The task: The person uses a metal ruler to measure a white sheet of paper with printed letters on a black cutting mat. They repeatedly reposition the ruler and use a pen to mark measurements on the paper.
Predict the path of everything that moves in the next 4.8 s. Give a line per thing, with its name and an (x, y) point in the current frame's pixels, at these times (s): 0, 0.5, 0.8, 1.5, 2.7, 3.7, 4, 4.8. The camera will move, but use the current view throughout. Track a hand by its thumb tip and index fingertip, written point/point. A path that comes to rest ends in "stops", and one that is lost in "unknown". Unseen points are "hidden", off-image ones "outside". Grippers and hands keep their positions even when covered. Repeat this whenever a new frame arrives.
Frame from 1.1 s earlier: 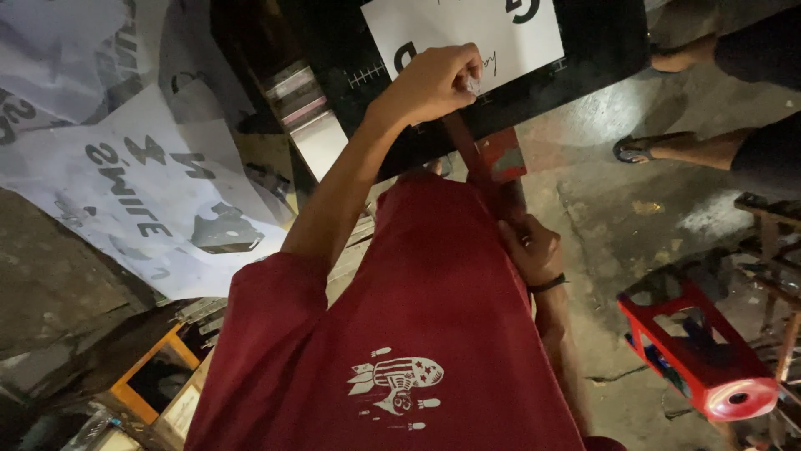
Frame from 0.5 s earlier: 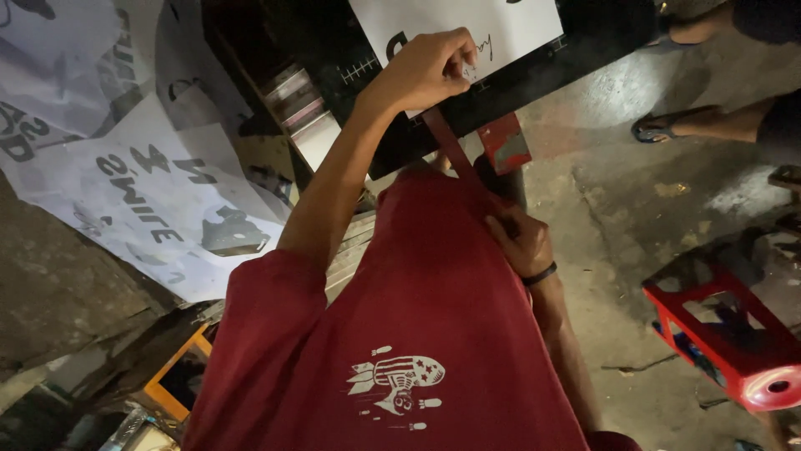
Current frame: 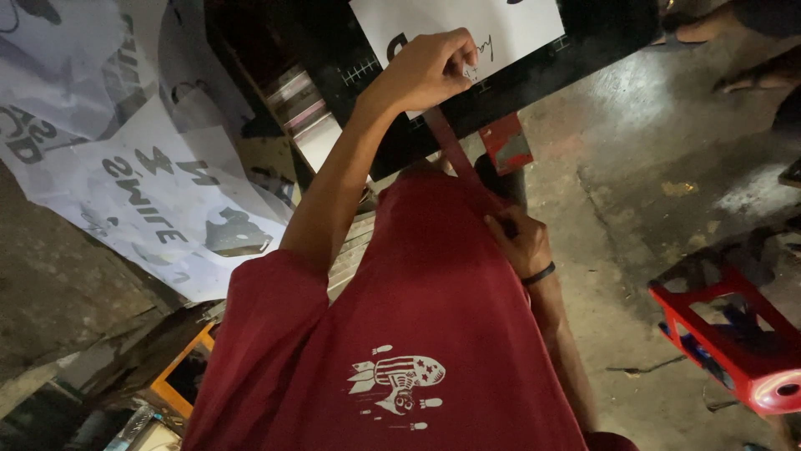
metal ruler: (462, 164) (457, 164) (451, 167) (451, 169) (452, 166) (569, 104) (600, 8) outside
left hand: (469, 85)/(470, 69) (468, 83)/(468, 71) (469, 83)/(467, 70) (468, 84)/(469, 72) (470, 85)/(471, 71) (468, 87)/(471, 70) (437, 83)/(419, 61) (418, 93)/(382, 64)
right hand: (490, 220)/(493, 223) (486, 223)/(488, 220) (478, 225)/(481, 219) (478, 227)/(483, 231) (478, 224)/(483, 226) (538, 190)/(561, 186) (571, 107)/(595, 108) (558, 24)/(589, 12)

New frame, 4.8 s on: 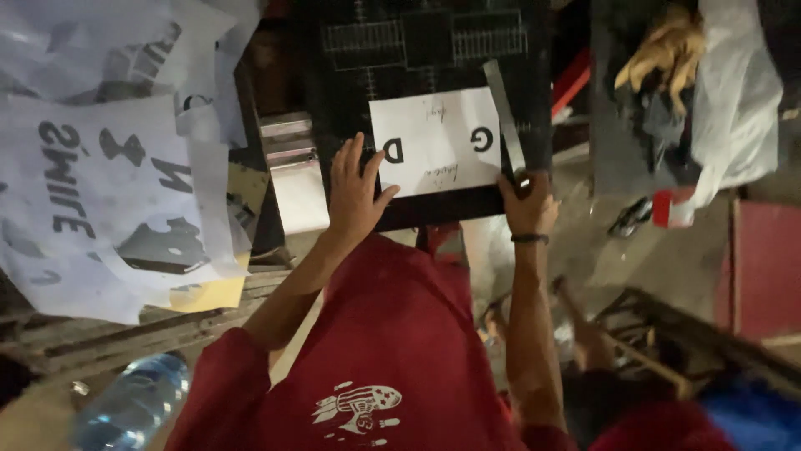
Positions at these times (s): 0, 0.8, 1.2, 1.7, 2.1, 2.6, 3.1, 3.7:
metal ruler: (507, 121) (490, 36) (503, 39) (474, 126) (534, 86) (602, 156) (629, 131) (636, 118)
left hand: (400, 183)/(383, 153) (416, 148)/(386, 115) (417, 164)/(388, 128) (409, 209)/(392, 187) (441, 207)/(407, 186) (563, 222)/(566, 203) (550, 256)/(543, 250) (622, 225)/(614, 221)
right hand: (501, 177)/(520, 177) (494, 92)/(522, 87) (507, 107)/(529, 100) (500, 170)/(522, 152) (540, 150)/(555, 151) (589, 206)/(592, 214) (622, 183)/(635, 179) (688, 163)/(702, 145)

